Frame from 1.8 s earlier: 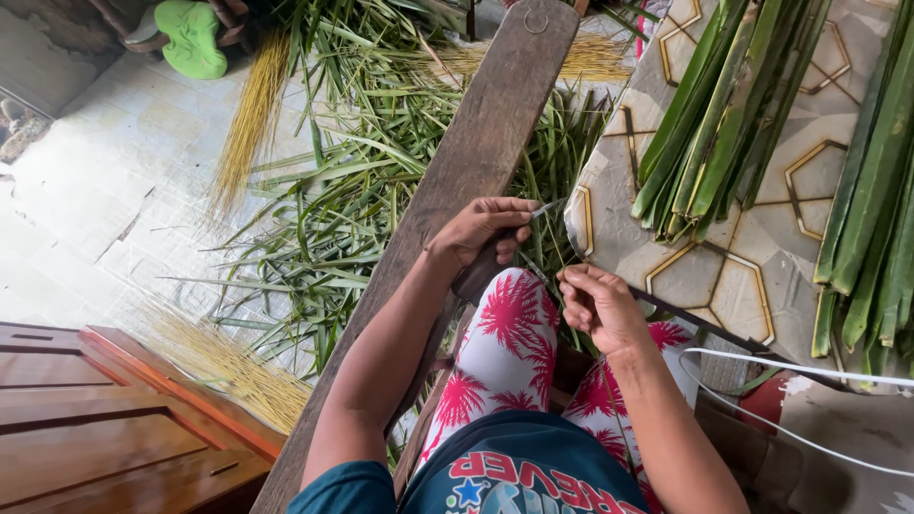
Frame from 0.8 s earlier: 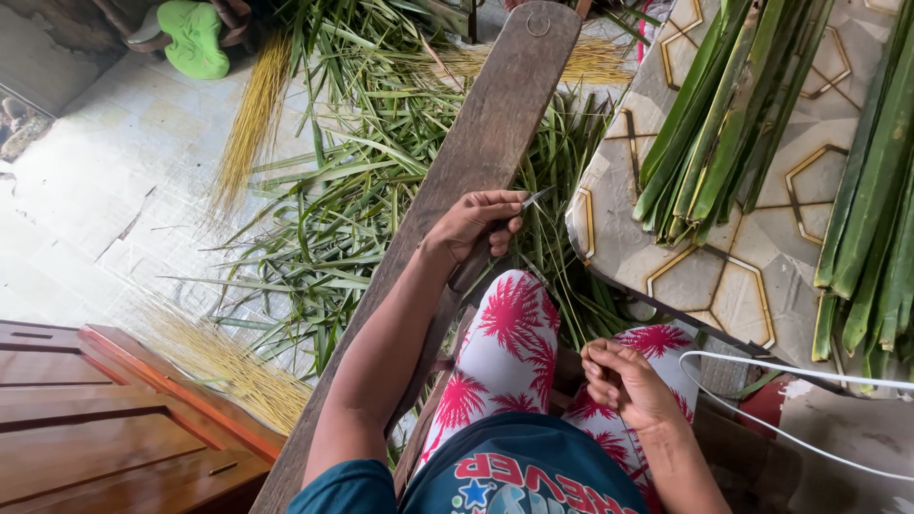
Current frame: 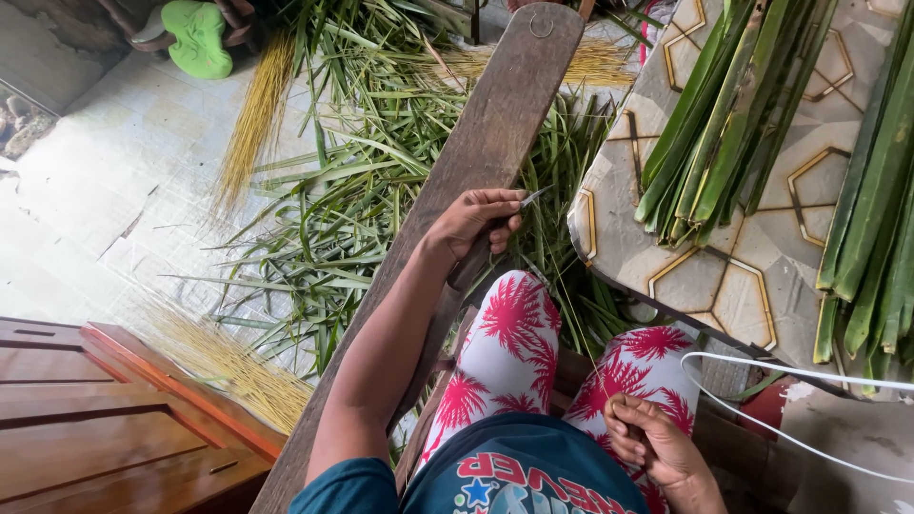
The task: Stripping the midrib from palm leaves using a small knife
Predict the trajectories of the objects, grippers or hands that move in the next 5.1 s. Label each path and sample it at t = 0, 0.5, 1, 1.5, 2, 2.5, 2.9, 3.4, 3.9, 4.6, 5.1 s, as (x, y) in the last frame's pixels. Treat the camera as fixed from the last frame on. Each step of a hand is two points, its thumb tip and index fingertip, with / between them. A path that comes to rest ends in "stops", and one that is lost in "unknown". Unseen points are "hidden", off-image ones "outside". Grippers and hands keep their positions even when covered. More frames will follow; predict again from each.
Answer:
palm leaf with thin midrib: (550, 257) (555, 271) (555, 288) (565, 310) (572, 331) (579, 310) (565, 193) (522, 183) (518, 177) (517, 182) (522, 205)
left hand: (514, 204)/(524, 197) (516, 206)/(526, 200) (510, 201)/(520, 194) (508, 201)/(517, 193) (504, 198)/(515, 192) (501, 195)/(510, 165) (504, 195)/(513, 182) (509, 203)/(521, 191) (510, 208)/(523, 197) (506, 202)/(515, 192) (504, 200)/(514, 190)
right hand: (618, 408)/(611, 416) (632, 428)/(619, 427) (637, 447)/(625, 455) (653, 470)/(642, 474) (663, 488)/(652, 492) (654, 459)/(644, 466) (611, 334)/(603, 339) (551, 242)/(539, 247) (548, 225)/(536, 231) (562, 267)/(551, 273) (586, 335)/(577, 343)

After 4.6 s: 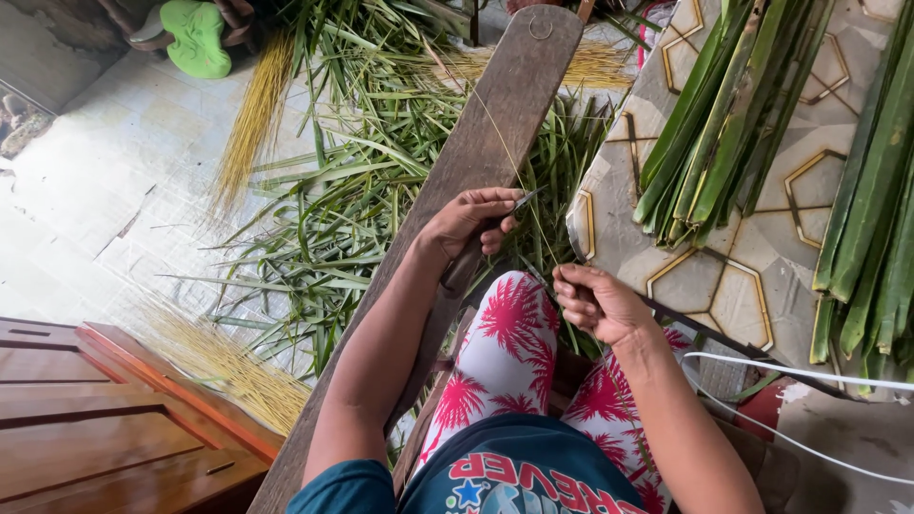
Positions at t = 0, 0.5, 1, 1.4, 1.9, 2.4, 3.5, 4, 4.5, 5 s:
palm leaf with thin midrib: (520, 183) (525, 205) (541, 250) (556, 288) (574, 331) (579, 344) (518, 178) (519, 183) (522, 198) (530, 159)
right hand: (564, 267)/(554, 274) (588, 336)/(579, 343) (619, 408)/(610, 414) (641, 453)/(634, 463) (668, 493)/(660, 497) (674, 492)/(668, 498) (557, 247)/(549, 249) (560, 269)/(554, 272) (604, 354)/(592, 350) (567, 253)/(556, 251)

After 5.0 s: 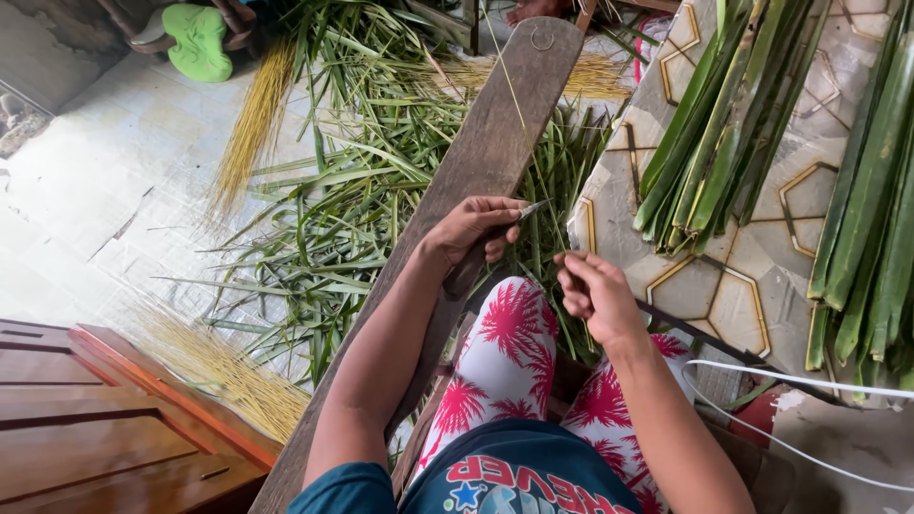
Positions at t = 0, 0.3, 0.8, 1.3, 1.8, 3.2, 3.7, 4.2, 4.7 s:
palm leaf with thin midrib: (534, 164) (523, 156) (517, 154) (514, 152) (515, 154) (526, 177) (511, 150) (509, 161) (514, 182)
right hand: (569, 257)/(558, 256) (554, 231)/(547, 230) (547, 219)/(538, 223) (542, 215)/(543, 217) (542, 226)/(539, 233) (579, 308)/(573, 306) (539, 217)/(538, 219) (543, 248)/(540, 250) (574, 323)/(570, 321)

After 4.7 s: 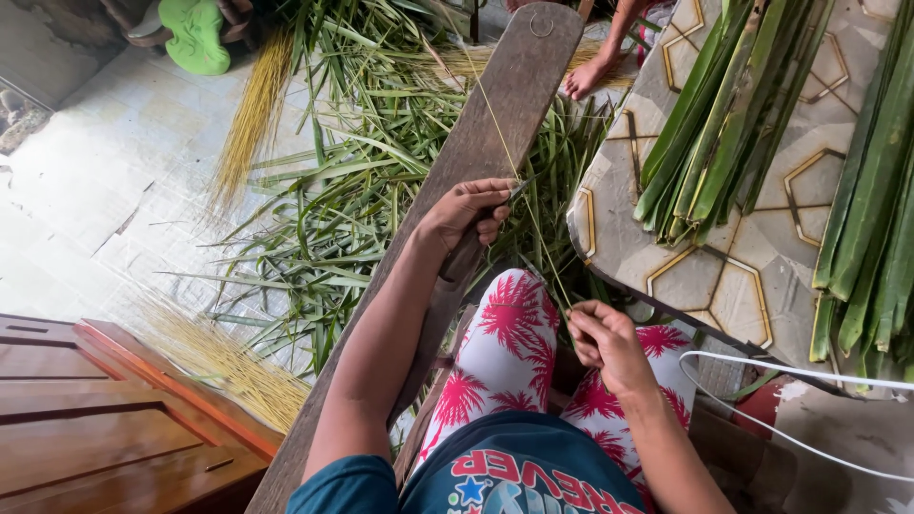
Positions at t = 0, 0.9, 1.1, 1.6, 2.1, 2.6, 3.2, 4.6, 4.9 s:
palm leaf with thin midrib: (514, 171) (521, 140) (512, 137) (507, 135) (505, 138) (511, 154) (522, 180) (538, 204) (530, 209)
left hand: (503, 192)/(513, 181) (509, 197)/(520, 187) (511, 198)/(521, 188) (519, 200)/(529, 190) (520, 203)/(530, 194) (511, 197)/(522, 186) (512, 197)/(522, 187) (507, 194)/(518, 183) (512, 197)/(519, 192)
right hand: (575, 313)/(571, 311) (562, 251)/(556, 248) (546, 218)/(543, 217) (544, 213)/(538, 221) (549, 215)/(540, 218) (561, 251)/(554, 255) (587, 306)/(580, 300) (624, 360)/(618, 350) (609, 325)/(600, 318)

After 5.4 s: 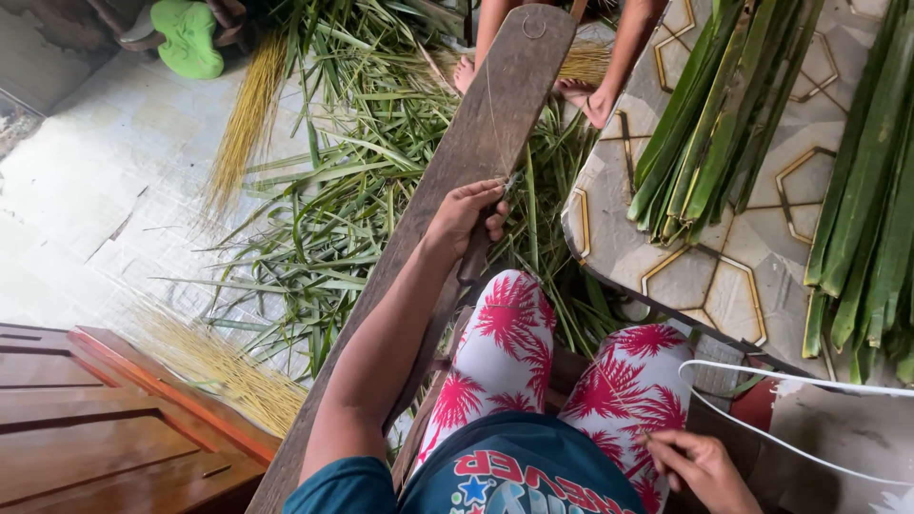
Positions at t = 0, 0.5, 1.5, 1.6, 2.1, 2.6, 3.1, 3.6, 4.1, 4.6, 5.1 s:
palm leaf with thin midrib: (550, 271) (547, 258) (499, 180) (499, 178) (512, 144) (507, 150) (507, 158) (508, 144) (502, 136) (505, 144) (505, 170)
left hand: (496, 189)/(502, 185) (499, 193)/(510, 184) (500, 187)/(505, 184) (501, 186)/(506, 183) (511, 203)/(522, 193) (510, 199)/(520, 191) (503, 194)/(512, 185) (507, 200)/(516, 193) (508, 199)/(518, 188) (508, 198)/(516, 190) (496, 188)/(503, 178)
right hand: (652, 451)/(638, 444) (615, 389)/(601, 384) (565, 308)/(552, 307) (566, 301)/(553, 301) (542, 208)/(533, 212) (540, 219)/(531, 221) (545, 254)/(535, 254) (552, 235)/(544, 238) (535, 208)/(534, 206) (538, 229)/(529, 231) (553, 288)/(546, 288)

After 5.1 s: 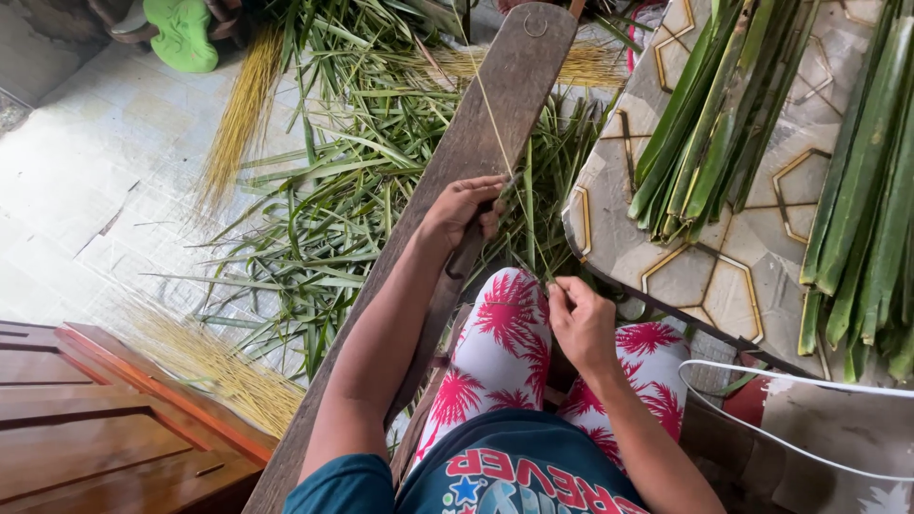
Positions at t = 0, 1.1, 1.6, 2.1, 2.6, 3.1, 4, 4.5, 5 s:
small knife with dark handle: (480, 217) (487, 220) (481, 220) (485, 220) (474, 220) (492, 223) (499, 226) (499, 227) (512, 240)
palm leaf with thin midrib: (507, 168) (509, 151) (518, 154) (502, 141) (505, 167) (568, 147) (537, 130) (633, 125) (685, 162)
left hand: (497, 186)/(505, 177) (506, 198)/(515, 189) (501, 193)/(510, 185) (506, 197)/(514, 188) (494, 186)/(502, 175) (522, 207)/(516, 210) (530, 217)/(525, 213) (527, 218)/(534, 217) (544, 237)/(551, 236)
right hand: (554, 286)/(547, 286) (550, 257)/(539, 256) (562, 266)/(548, 265) (537, 218)/(527, 221) (566, 294)/(555, 295) (558, 252)/(547, 248) (534, 249)/(516, 249) outside/(734, 492) (881, 198)/(885, 152)

